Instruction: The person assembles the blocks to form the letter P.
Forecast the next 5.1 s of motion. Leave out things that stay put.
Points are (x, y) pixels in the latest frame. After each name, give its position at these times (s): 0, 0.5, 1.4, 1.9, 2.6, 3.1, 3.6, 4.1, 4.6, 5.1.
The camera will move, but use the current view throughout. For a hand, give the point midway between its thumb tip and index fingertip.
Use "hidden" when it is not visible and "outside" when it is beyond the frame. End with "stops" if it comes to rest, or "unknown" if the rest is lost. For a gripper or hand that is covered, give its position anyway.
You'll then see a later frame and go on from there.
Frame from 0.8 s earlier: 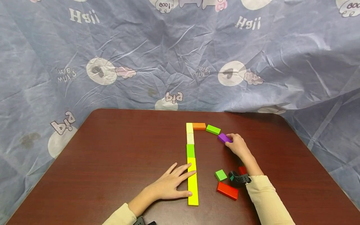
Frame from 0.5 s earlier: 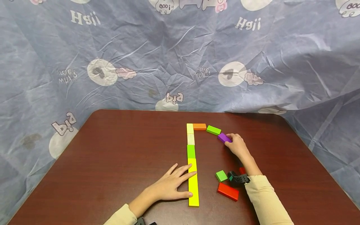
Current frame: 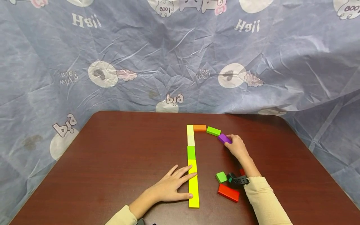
short red block: (242, 173) (242, 173) (248, 172) (247, 171) (233, 164) (232, 156) (230, 153) stops
small green square block: (222, 177) (222, 177) (222, 177) (222, 177) (222, 177) (222, 177) (222, 177) (222, 177) (221, 176) (210, 163)
right hand: (231, 139) (231, 139) (246, 169) (246, 172) (235, 162) (235, 156) (232, 152) (232, 152) (224, 175) (213, 164)

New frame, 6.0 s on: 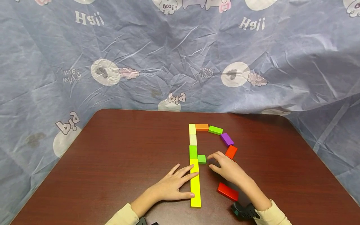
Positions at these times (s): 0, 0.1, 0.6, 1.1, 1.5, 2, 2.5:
long red block: (228, 191) (228, 191) (226, 181) (216, 160) stops
right hand: (213, 164) (217, 169) (226, 180) (216, 161) (226, 153) (231, 153) (219, 160)

